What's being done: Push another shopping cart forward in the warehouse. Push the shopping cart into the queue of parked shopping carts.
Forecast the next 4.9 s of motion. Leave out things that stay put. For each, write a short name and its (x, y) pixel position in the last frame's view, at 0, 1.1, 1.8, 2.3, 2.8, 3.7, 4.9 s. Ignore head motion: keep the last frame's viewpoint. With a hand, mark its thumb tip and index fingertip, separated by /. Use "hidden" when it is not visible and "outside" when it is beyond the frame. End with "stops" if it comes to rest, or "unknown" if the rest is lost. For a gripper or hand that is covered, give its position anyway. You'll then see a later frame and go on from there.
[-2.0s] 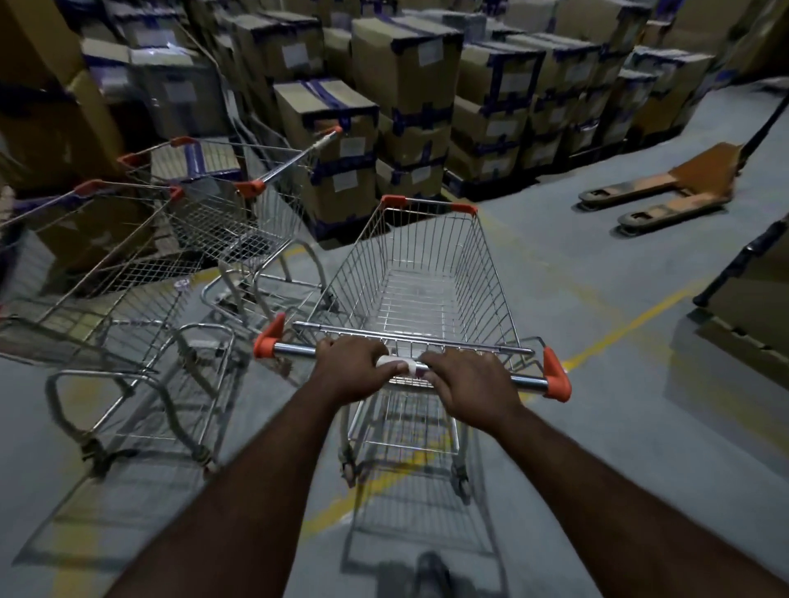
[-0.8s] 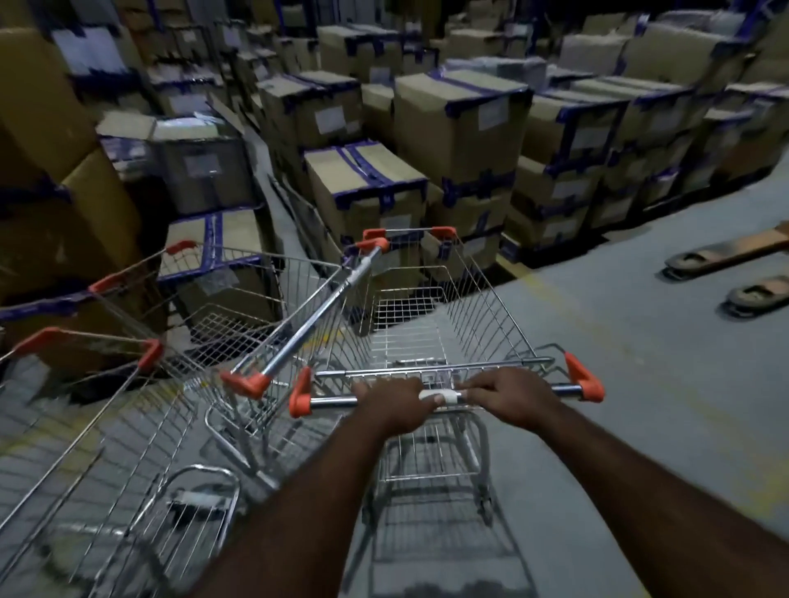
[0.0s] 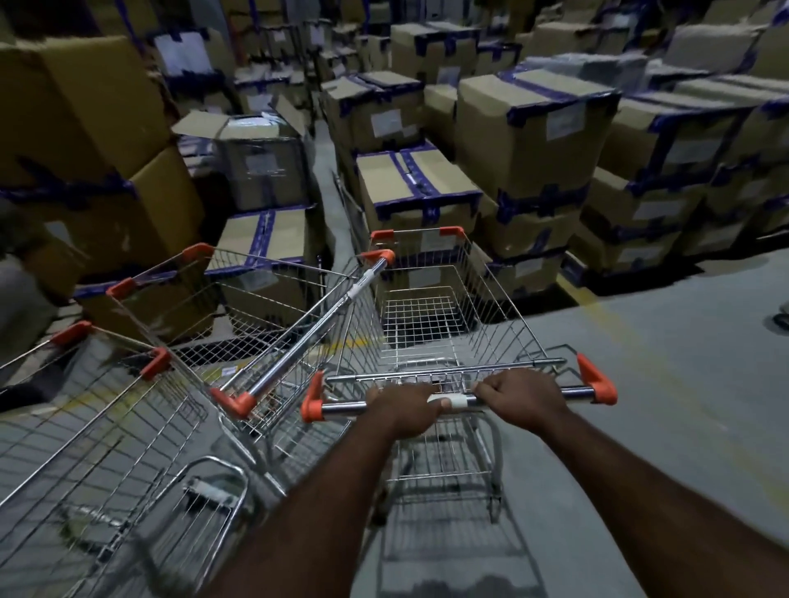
left hand: (448, 398)/(428, 399) outside unknown
right hand: (475, 382)/(484, 400) outside unknown

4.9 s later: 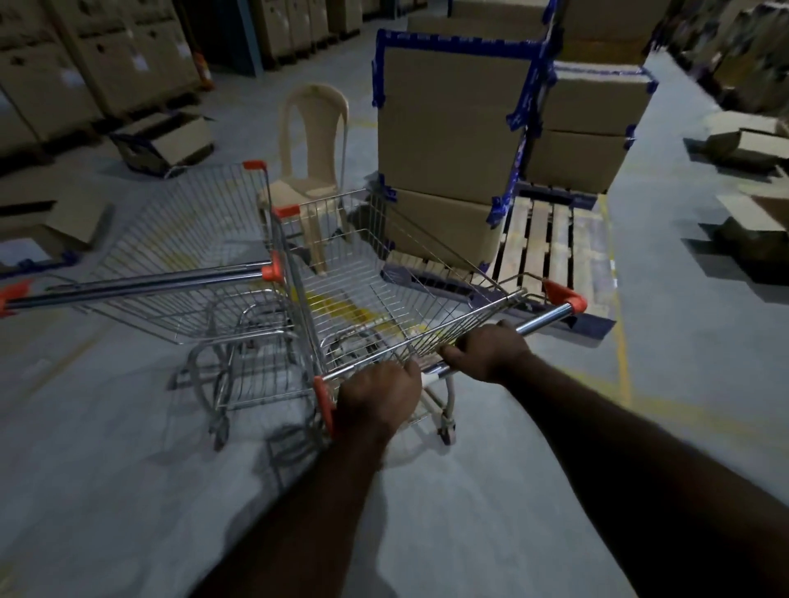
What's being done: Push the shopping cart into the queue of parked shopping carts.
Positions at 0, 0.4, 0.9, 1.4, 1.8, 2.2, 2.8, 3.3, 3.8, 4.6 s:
wire shopping cart with orange front-left corner: (394, 314) (421, 338) (474, 388) (548, 509) outside outside outside hidden hidden hidden
left hand: (409, 365)/(389, 382) (416, 420)/(399, 421) (402, 501)/(370, 505) outside outside outside outside unknown
right hand: (436, 343)/(467, 363) (450, 405)/(498, 428) (462, 547)/(508, 579) outside outside outside unknown

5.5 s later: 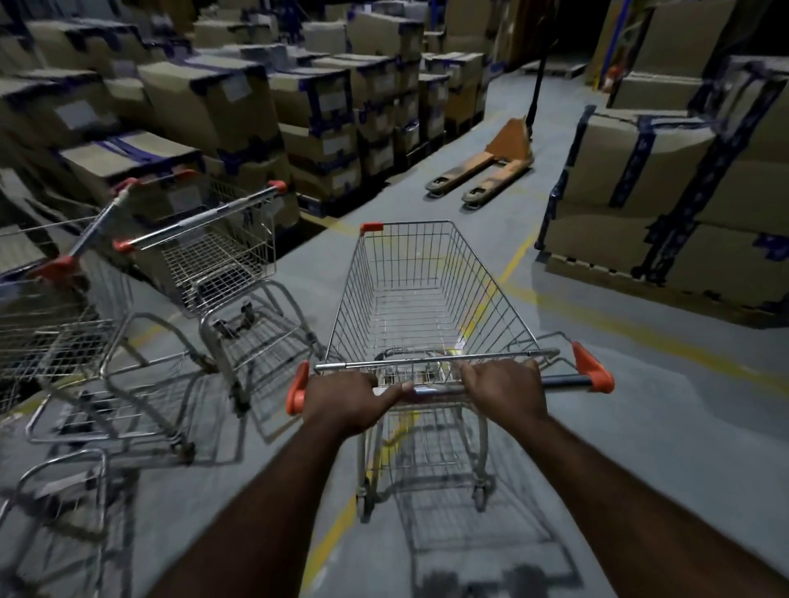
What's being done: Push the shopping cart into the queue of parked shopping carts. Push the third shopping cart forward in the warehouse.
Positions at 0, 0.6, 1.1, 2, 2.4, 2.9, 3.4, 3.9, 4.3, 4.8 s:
wire shopping cart with orange front-left corner: (419, 321) (419, 209) (386, 171) (339, 135) (328, 124) (326, 118) (337, 114) hidden hidden hidden
left hand: (412, 386)/(375, 383) (413, 244)/(394, 268) (387, 196)/(371, 223) (346, 156)/(337, 181) (337, 145)/(330, 168) (331, 142)/(328, 155) (292, 126)/(275, 123) (250, 144)/(189, 118) (456, 270)/(486, 287) unknown
right hand: (464, 361)/(481, 380) (454, 237)/(466, 253) (419, 193)/(428, 207) (366, 149)/(374, 159) (350, 141)/(355, 150) (341, 140)/(341, 146) (289, 118)/(276, 112) (255, 114)/(198, 99) (426, 160)/(302, 149) unknown

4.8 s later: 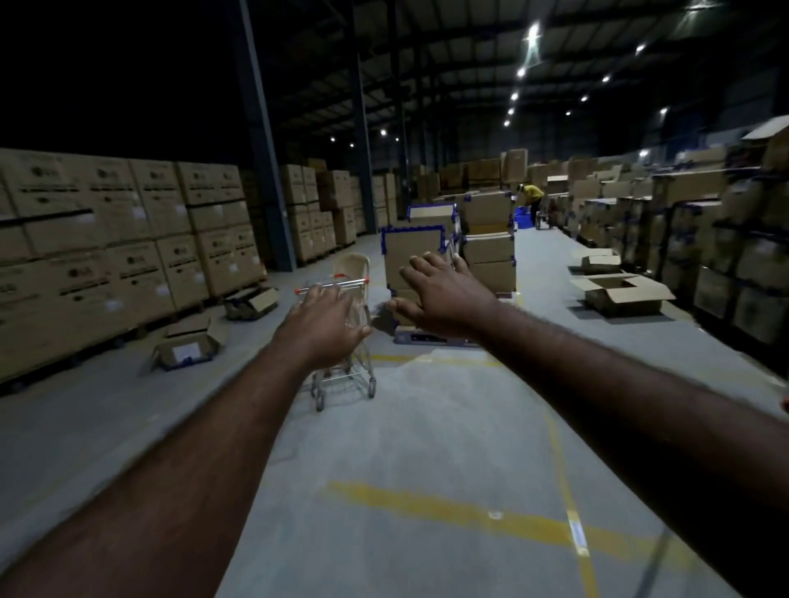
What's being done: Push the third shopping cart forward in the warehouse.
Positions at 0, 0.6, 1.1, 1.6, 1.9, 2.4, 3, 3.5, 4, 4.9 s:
wire shopping cart with orange front-right corner: (348, 311) (348, 311) (348, 311) (348, 311) (348, 311) (338, 307) (337, 321) (349, 317) (364, 315) (409, 324)
left hand: (371, 325)/(350, 289) (311, 284)/(300, 264) (291, 272)/(284, 260) (300, 261)/(294, 256) (300, 259)/(296, 254) (311, 269)/(308, 275) (326, 281)/(322, 290) (322, 280)/(319, 289) (319, 282)/(318, 286) (340, 285)/(339, 292)
right hand: (390, 300)/(400, 266) (314, 271)/(323, 253) (292, 262)/(301, 251) (299, 252)/(305, 244) (302, 250)/(308, 245) (316, 263)/(324, 267) (332, 281)/(341, 288) (330, 282)/(337, 290) (326, 283)/(333, 291) (345, 287)/(350, 299)

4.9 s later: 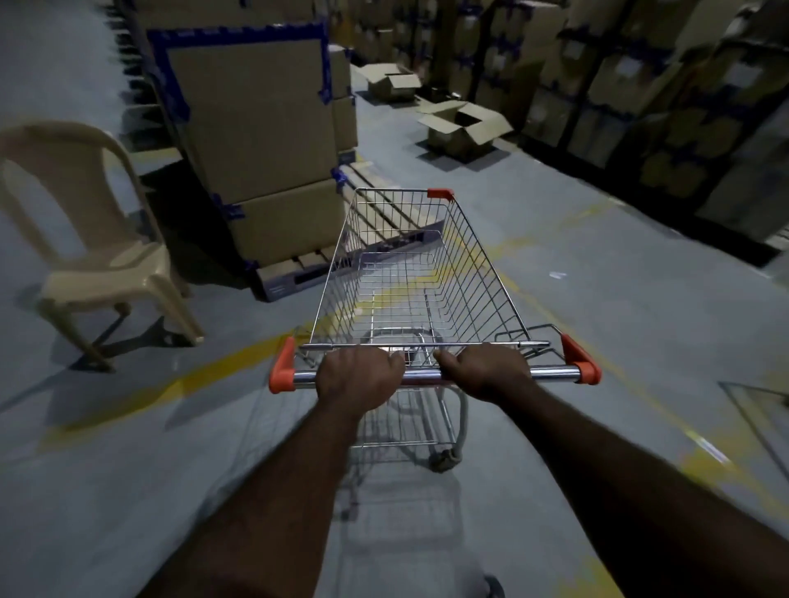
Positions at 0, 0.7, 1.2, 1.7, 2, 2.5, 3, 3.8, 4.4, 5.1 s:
wire shopping cart with orange front-right corner: (404, 296) (536, 292) (627, 294) (717, 307) (778, 330) outside outside outside hidden hidden
left hand: (400, 349)/(375, 361) (565, 328)/(529, 337) (657, 318)/(613, 321) (702, 308)/(661, 311) (738, 319)/(696, 319) outside outside outside unknown
right hand: (432, 351)/(455, 377) (597, 334)/(606, 360) (692, 331)/(699, 360) (739, 334)/(743, 365) (774, 341)/(766, 379) outside outside outside unknown

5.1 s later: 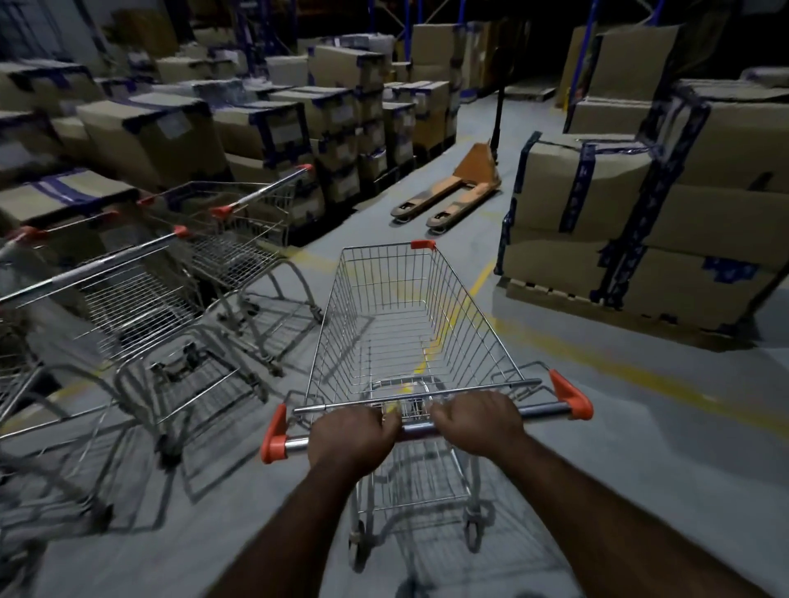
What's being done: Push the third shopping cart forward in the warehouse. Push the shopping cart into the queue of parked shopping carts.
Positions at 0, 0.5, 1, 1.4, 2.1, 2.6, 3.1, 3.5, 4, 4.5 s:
wire shopping cart with orange front-right corner: (401, 345) (399, 238) (404, 190) (393, 169) (374, 152) (378, 147) (383, 146) (383, 146) hidden hidden
left hand: (402, 409)/(375, 426) (406, 282)/(387, 303) (408, 221)/(395, 240) (406, 194)/(396, 211) (391, 171)/(382, 186) (391, 166)/(386, 180) (359, 161)/(351, 168) (279, 175)/(252, 163) (121, 242)/(63, 247) outside
right hand: (428, 400)/(453, 412) (423, 275)/(436, 292) (420, 217)/(433, 230) (415, 192)/(426, 201) (396, 170)/(406, 179) (396, 163)/(404, 174) (362, 157)/(360, 161) (291, 156)/(270, 158) (134, 200)/(86, 193) outside

